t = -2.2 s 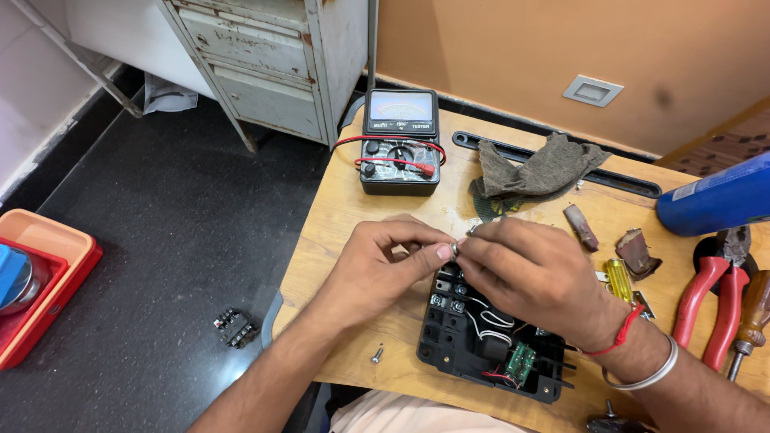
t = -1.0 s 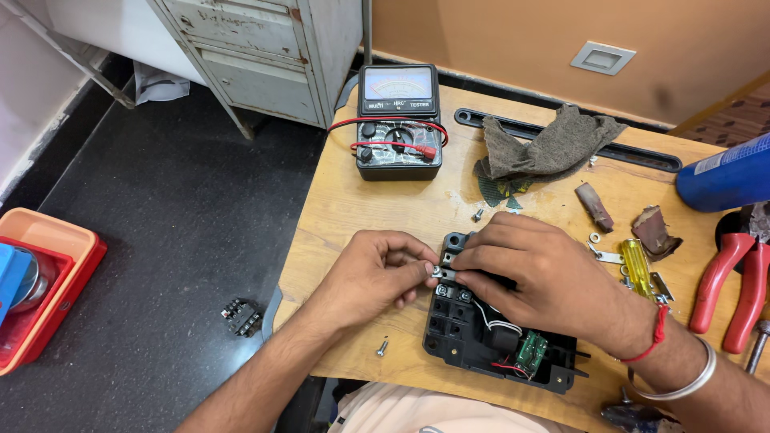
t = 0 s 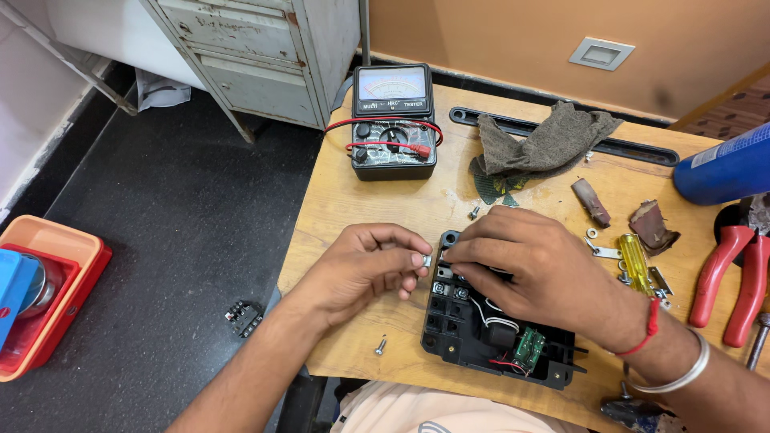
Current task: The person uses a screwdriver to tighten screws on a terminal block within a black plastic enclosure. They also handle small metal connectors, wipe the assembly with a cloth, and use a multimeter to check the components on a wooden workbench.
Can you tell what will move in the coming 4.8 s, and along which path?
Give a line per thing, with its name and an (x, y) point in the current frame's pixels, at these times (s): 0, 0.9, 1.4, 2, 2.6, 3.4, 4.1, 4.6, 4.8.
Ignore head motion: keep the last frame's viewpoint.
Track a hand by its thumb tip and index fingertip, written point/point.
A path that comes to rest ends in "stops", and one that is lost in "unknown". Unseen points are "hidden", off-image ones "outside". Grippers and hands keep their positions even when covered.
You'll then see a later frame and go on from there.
small terminal screw: (427, 261) (430, 266) (432, 272) (439, 276) (438, 272) (438, 272) stops
left hand: (418, 260)/(427, 253) (420, 266)/(432, 256) (422, 270)/(433, 263) (434, 278)/(440, 271) (430, 271)/(435, 264) (435, 273)/(438, 269) (432, 273)/(440, 266) (435, 274)/(435, 269) (436, 276)/(436, 271)
right hand: (458, 276)/(456, 261) (443, 276)/(446, 261) (458, 277)/(463, 263) (462, 279)/(468, 266) (465, 280)/(469, 269) (465, 282)/(471, 271) stops

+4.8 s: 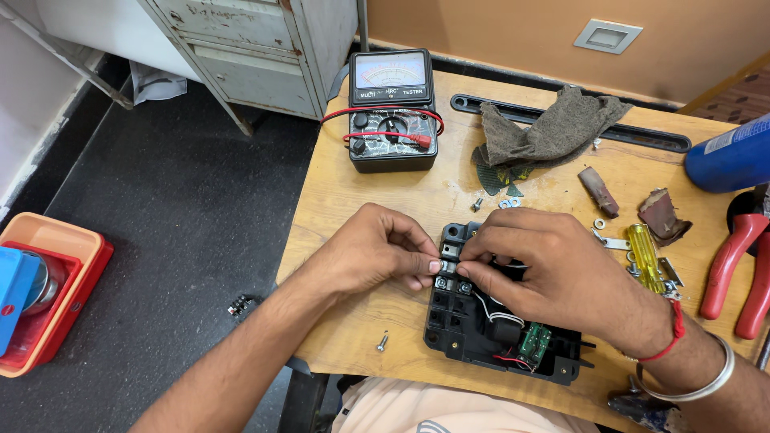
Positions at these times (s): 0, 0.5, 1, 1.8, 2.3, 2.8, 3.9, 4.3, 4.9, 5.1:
amber-handled screwdriver: (765, 344) (765, 344) (765, 344) (765, 344) outside hidden hidden hidden (475, 303) hidden
right hand: (466, 276)/(472, 264) (471, 290)/(467, 264) (465, 297)/(453, 277) (724, 244)/(731, 229) outside unknown

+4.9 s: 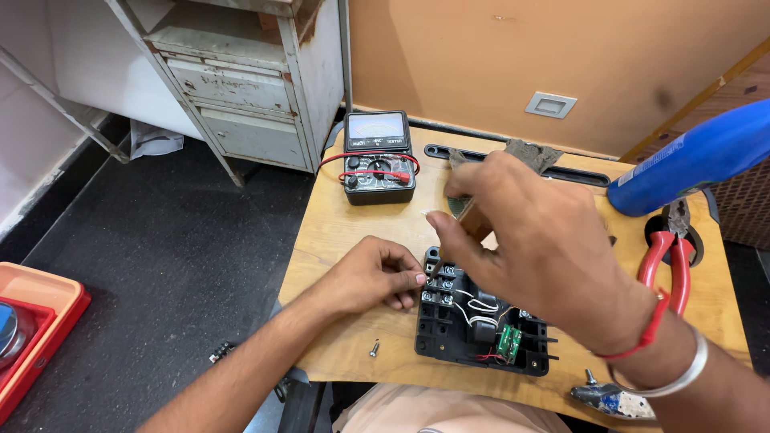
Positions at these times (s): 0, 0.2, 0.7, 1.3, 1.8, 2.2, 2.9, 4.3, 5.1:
amber-handled screwdriver: (469, 229) (445, 236) (441, 239) (452, 231) (454, 225) (460, 224) (448, 226) (465, 227) (422, 243)
left hand: (422, 276)/(421, 283) (420, 278)/(421, 281) (441, 266)/(441, 263) (453, 255)/(467, 231) (441, 228)/(460, 211) (445, 236)/(466, 227) (447, 244)/(464, 235) (486, 290)/(481, 276) (477, 249)/(475, 236)
right hand: (440, 225)/(458, 183) (451, 226)/(437, 161) (442, 223)/(430, 163) (456, 224)/(431, 165) (458, 217)/(435, 159) (450, 220)/(454, 173) (452, 218)/(418, 173) (408, 275)/(439, 258) (432, 144)/(442, 202)

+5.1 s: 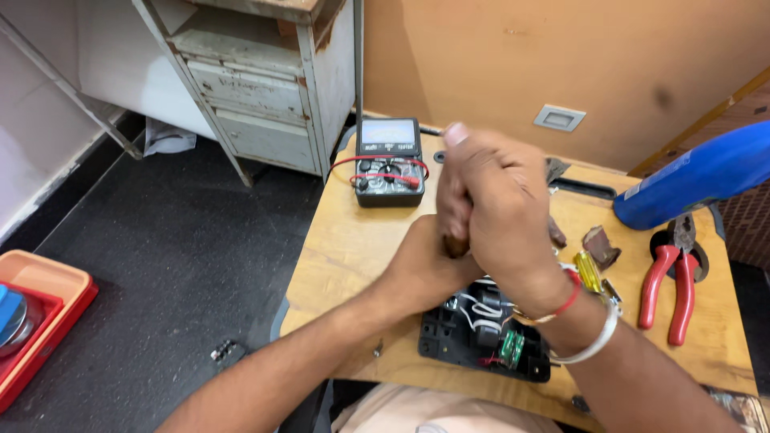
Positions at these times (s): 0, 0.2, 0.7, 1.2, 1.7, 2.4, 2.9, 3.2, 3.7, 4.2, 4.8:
amber-handled screwdriver: (456, 244) hidden hidden hidden (456, 220) (463, 231) (472, 220) (459, 237) (465, 244) (449, 241) (449, 241)
left hand: (488, 259)/(486, 246) (490, 284)/(495, 257) (487, 310)/(486, 286) (486, 289)/(485, 268) (474, 257)/(467, 228) (468, 278)/(471, 230) (470, 270)/(462, 227) (450, 238)/(468, 240) (458, 257)/(465, 233) (436, 373)/(453, 258) (431, 373)/(448, 256)
right hand: (453, 155)/(460, 210) (430, 195)/(465, 241) (472, 219)/(488, 269) (469, 202)/(490, 245) (456, 217)/(460, 164) (450, 202)/(485, 167) (439, 205)/(473, 181) (454, 225)/(453, 178) (475, 238)/(441, 209) (472, 244)/(430, 215) (452, 253)/(429, 200)

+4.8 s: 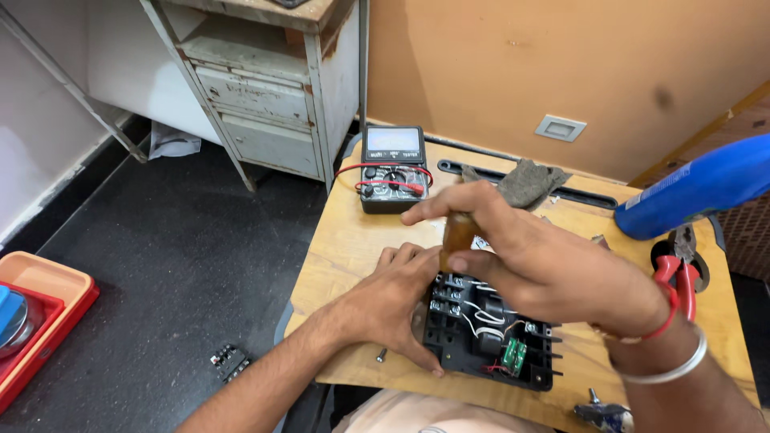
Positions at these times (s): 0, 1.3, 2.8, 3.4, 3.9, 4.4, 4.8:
amber-handled screwdriver: (455, 244) hidden hidden hidden hidden (705, 278) (705, 278)
grey-brown cloth: (526, 185) (526, 185) (526, 185) (526, 185) (526, 185) (492, 187) (507, 164)
black plastic terminal enclosure: (488, 325) (495, 310) (495, 316) stops
left hand: (435, 376)/(452, 260) (440, 364)/(452, 242) (443, 369)/(457, 252) (440, 369)/(458, 251) (442, 367)/(458, 248) (438, 365)/(454, 249) (434, 355)/(448, 253)
right hand: (458, 256)/(436, 204) outside outside (756, 309)/(757, 266) (694, 245)/(711, 206) (500, 205)/(505, 174) (534, 178)/(533, 164)

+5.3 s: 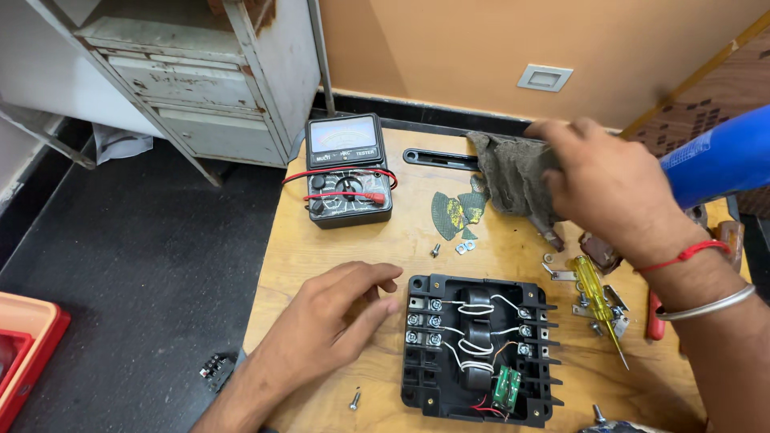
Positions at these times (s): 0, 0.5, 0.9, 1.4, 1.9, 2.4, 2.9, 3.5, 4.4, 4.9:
grey-brown cloth: (520, 177) (524, 172) (524, 172) (524, 172) (524, 172) (524, 172) (522, 164) (503, 172) (493, 172) (507, 180)
small terminal screw: (436, 250) (444, 245) (452, 240) (464, 232) (471, 246) (462, 241) (480, 209) (491, 214) (508, 220) (412, 262)
square metal clamp washer: (462, 248) (465, 247) (467, 239) (469, 228) (473, 244) (464, 238) (483, 206) (493, 211) (510, 218) (414, 260)
left hand: (397, 310)/(397, 275) (432, 262)/(435, 253) (442, 257)/(439, 249) (455, 245)/(462, 235) (465, 264)/(466, 253) (455, 254)/(461, 227) (476, 215)/(476, 199) (507, 214)/(478, 179) (499, 225)/(475, 203) (409, 267)/(403, 264)
right hand: (549, 179)/(540, 142) (480, 252)/(471, 243) (472, 250)/(473, 241) (481, 233)/(472, 235) (488, 260)/(491, 248) (528, 226)/(532, 206) (538, 194)/(547, 180) (509, 180)/(504, 179) (515, 160)/(518, 161) (536, 186)/(546, 149)

